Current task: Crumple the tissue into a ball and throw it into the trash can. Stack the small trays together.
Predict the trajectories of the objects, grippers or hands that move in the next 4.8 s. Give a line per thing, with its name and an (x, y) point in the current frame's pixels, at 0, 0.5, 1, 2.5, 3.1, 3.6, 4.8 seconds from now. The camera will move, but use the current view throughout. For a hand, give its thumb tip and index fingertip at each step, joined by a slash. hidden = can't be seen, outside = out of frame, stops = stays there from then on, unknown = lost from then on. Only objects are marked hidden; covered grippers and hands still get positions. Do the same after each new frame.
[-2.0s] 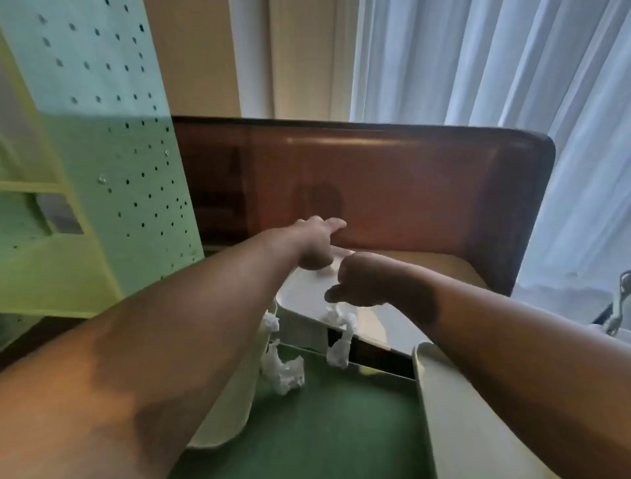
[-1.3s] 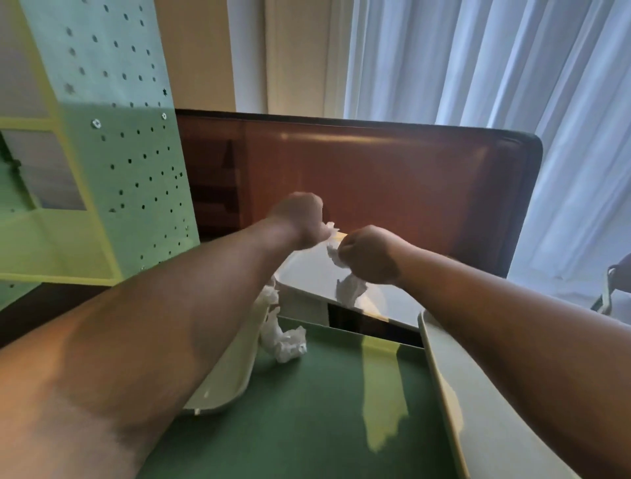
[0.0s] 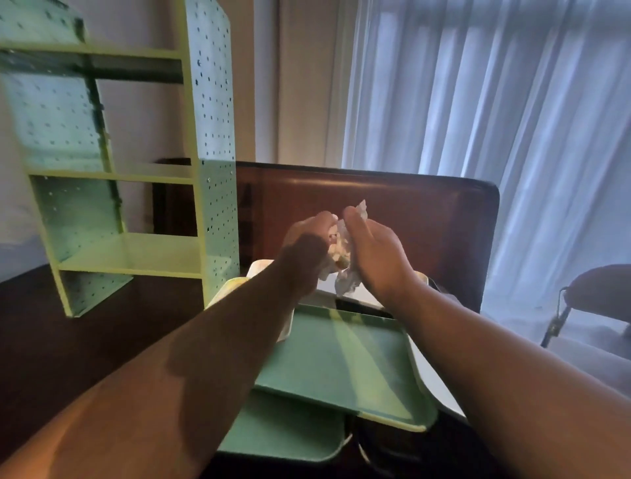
white crumpled tissue: (342, 249) hidden hidden outside outside outside hidden
small beige tray: (434, 375) (434, 375) (434, 375) (434, 375) (434, 375) (434, 375) (438, 350)
right hand: (345, 208)/(340, 247) (576, 310)/(551, 271) outside outside outside outside (452, 370)/(466, 369)

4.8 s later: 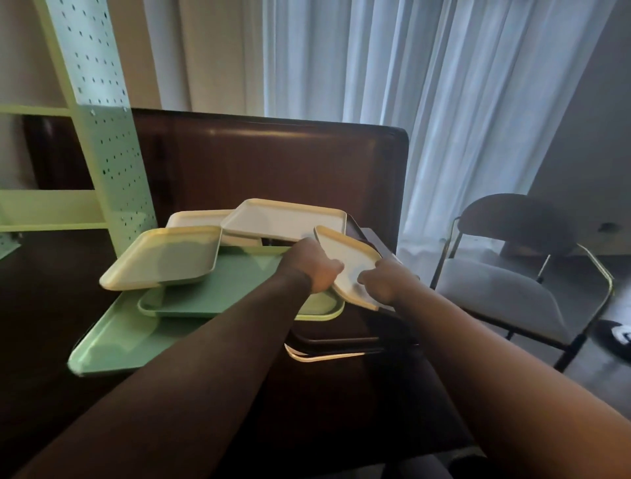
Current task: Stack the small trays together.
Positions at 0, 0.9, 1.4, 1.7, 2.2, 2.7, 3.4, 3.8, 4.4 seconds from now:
small beige tray: (165, 257) (53, 296) (74, 275) (96, 251) (159, 248) (191, 253) (235, 244) (280, 237) (364, 238)
small beige tray: (350, 265) (175, 252) (185, 243) (196, 225) (171, 324) (214, 303) (256, 293) (293, 282) (372, 280)
green tray: (237, 286) (237, 286) (237, 286) (237, 286) (237, 286) (301, 282) (315, 260) (322, 280) (389, 286)
left hand: (339, 264)/(325, 263) outside outside (1, 280)/(15, 261) (76, 278)/(75, 261) (141, 284)/(151, 281) (192, 264)/(192, 269) (241, 261)/(249, 258) (339, 253)/(338, 256)
right hand: (360, 277)/(373, 277) (201, 248)/(211, 261) (208, 251)/(207, 259) (216, 242)/(212, 247) (218, 248)/(196, 252) (320, 264)/(335, 259) (332, 285)/(323, 272) (320, 295)/(314, 270) (398, 251)/(403, 245)

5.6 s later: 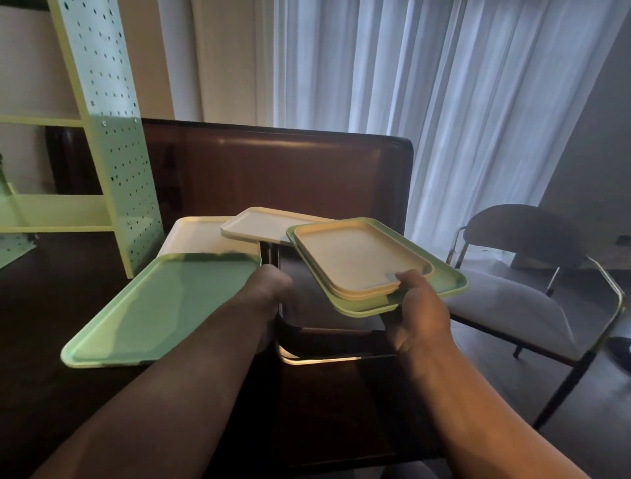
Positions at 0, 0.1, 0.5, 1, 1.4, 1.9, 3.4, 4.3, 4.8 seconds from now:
small beige tray: (360, 255) (355, 254) (337, 261) (300, 252) (249, 251) (239, 247) (293, 219) (292, 232) (285, 208)
small beige tray: (365, 295) (361, 293) (342, 295) (302, 288) (252, 291) (244, 290) hidden hidden hidden
green tray: (389, 299) (386, 296) (371, 298) (338, 288) (295, 288) (292, 283) (269, 189) (260, 210) (282, 177)
dark brown tray: (315, 306) (310, 305) (293, 318) (198, 374) (38, 386) (74, 327) (248, 156) (254, 187) (217, 204)
left hand: (288, 295)/(290, 297) (283, 291)/(293, 293) (276, 293)/(287, 293) (229, 245)/(249, 265) (181, 229)/(211, 248) (198, 248)/(209, 251) (280, 230)/(288, 235) (296, 240)/(293, 234) (263, 219)/(260, 215)
right hand: (389, 276)/(399, 268) (385, 273)/(394, 265) (367, 270)/(372, 265) (328, 263)/(330, 262) (284, 258)/(286, 296) (273, 263)/(262, 282) (326, 193)/(336, 208) (319, 216)/(317, 223) (323, 199)/(323, 208)

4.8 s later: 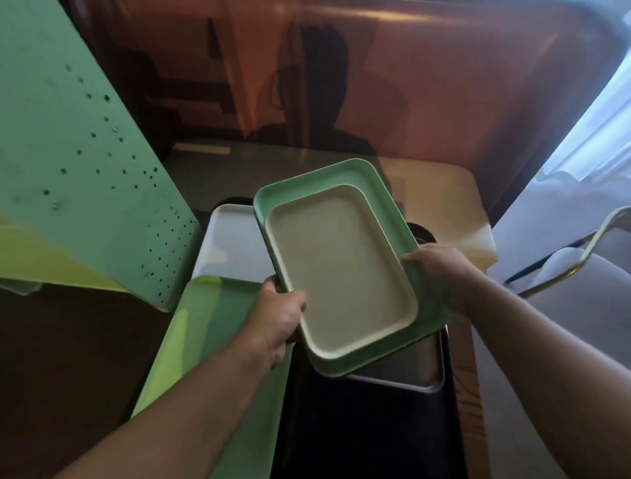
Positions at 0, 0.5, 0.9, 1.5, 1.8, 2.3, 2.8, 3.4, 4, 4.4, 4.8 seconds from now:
small beige tray: (339, 270) (216, 354) (201, 376) (207, 381) (199, 383) (234, 352) (372, 327) (375, 323) (321, 310) (234, 300) (226, 297)
green tray: (350, 176) (259, 259) (239, 283) (242, 292) (234, 294) (273, 254) (387, 247) (388, 249) (351, 225) (250, 219) (236, 219)
green tray: (212, 346) (212, 346) (212, 346) (203, 393) (198, 420) (188, 471) (321, 267) (328, 267) (272, 255) hidden hidden
dark brown tray: (242, 345) (177, 464) hidden hidden hidden hidden hidden hidden hidden hidden hidden
left hand: (302, 306)/(302, 283) (148, 363)/(174, 318) (152, 385)/(171, 339) (159, 387)/(174, 363) (161, 393)/(161, 383) (205, 334)/(197, 324) (340, 327)/(330, 324) (352, 317)/(344, 321) (285, 282)/(278, 288) (201, 291)/(199, 298) (197, 292)/(190, 295)
right hand: (400, 257)/(397, 260) (283, 358)/(278, 371) (275, 371)/(263, 400) (287, 378)/(286, 395) (283, 377)/(287, 393) (289, 368)/(299, 374) (434, 343)/(429, 344) (431, 328)/(425, 331) (383, 331)/(375, 322) (295, 303)/(291, 296) (282, 293)/(276, 289)

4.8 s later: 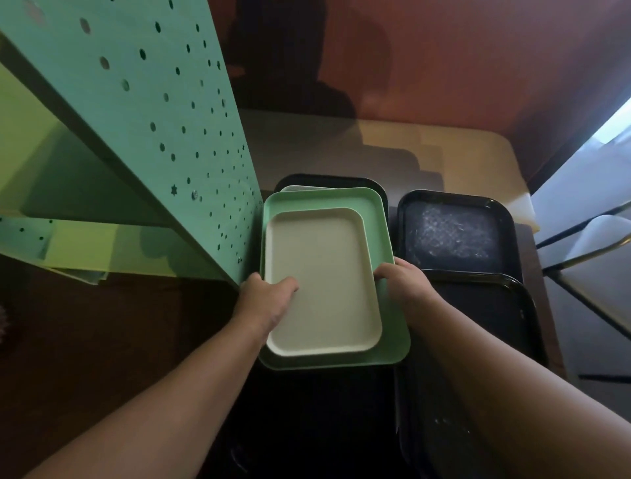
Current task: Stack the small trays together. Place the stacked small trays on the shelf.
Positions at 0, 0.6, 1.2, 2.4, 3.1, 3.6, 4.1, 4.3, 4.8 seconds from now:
small beige tray: (320, 281) (332, 285) (338, 339) (337, 376) (369, 337) outside hidden hidden hidden
green tray: (325, 200) (339, 193) (365, 213) (345, 332) (387, 214) outside hidden hidden hidden
green tray: hidden hidden hidden (346, 291) (398, 161) hidden hidden hidden hidden
white tray: hidden hidden hidden (345, 299) (390, 159) (602, 429) hidden hidden hidden
white tray: (301, 189) (328, 184) (365, 177) (347, 267) (385, 143) (524, 380) hidden hidden hidden
dark brown tray: hidden hidden hidden (345, 311) (424, 341) (610, 414) hidden hidden hidden
left hand: (299, 279)/(278, 280) (300, 286)/(272, 272) (293, 348)/(285, 307) (293, 380)/(276, 319) (320, 324)/(297, 277) unknown
right hand: (376, 275)/(369, 271) (392, 284)/(382, 267) (388, 351)/(406, 305) (384, 392)/(410, 333) (433, 340)/(445, 315) outside unknown

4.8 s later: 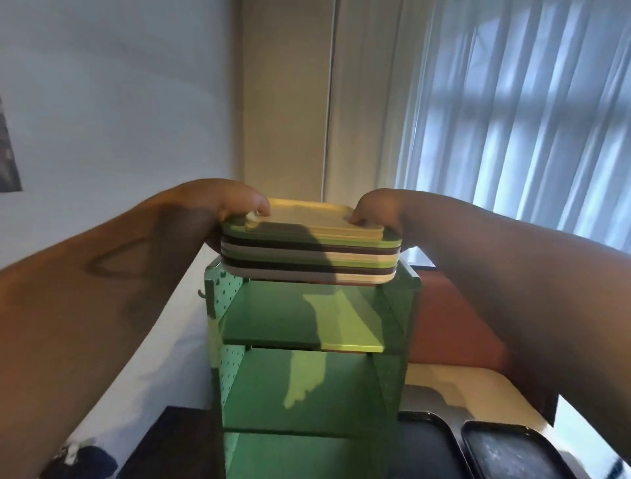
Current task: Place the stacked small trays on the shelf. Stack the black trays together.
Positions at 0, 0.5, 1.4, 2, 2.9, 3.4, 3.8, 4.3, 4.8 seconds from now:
small beige tray: (311, 217) (320, 258) (335, 279) (335, 279) hidden hidden hidden hidden hidden
green tray: (311, 239) (316, 277) (347, 310) (347, 310) hidden hidden hidden hidden hidden
green tray: (311, 263) (311, 297) (338, 333) hidden hidden hidden hidden hidden hidden
white tray: (311, 256) (315, 291) (336, 323) (336, 323) hidden hidden hidden hidden hidden
white tray: (309, 277) (313, 309) (332, 337) (332, 337) hidden hidden hidden hidden hidden
dark brown tray: (311, 248) (315, 284) (336, 315) (336, 315) hidden hidden hidden hidden hidden
dark brown tray: (310, 270) (314, 303) (334, 332) (334, 332) hidden hidden hidden hidden hidden
black tray: (515, 452) (515, 452) (515, 452) (515, 452) (515, 452) (515, 452) (515, 452) outside outside
left hand: (270, 220)/(258, 234) (284, 255)/(285, 262) (351, 213)/(333, 204) (591, 373)/(562, 345) outside (518, 474)/(479, 460) outside/(473, 457) (512, 467)/(504, 459) outside
right hand: (349, 221)/(354, 229) (363, 258)/(367, 257) (390, 229)/(387, 240) (603, 380)/(577, 358) outside outside outside outside outside

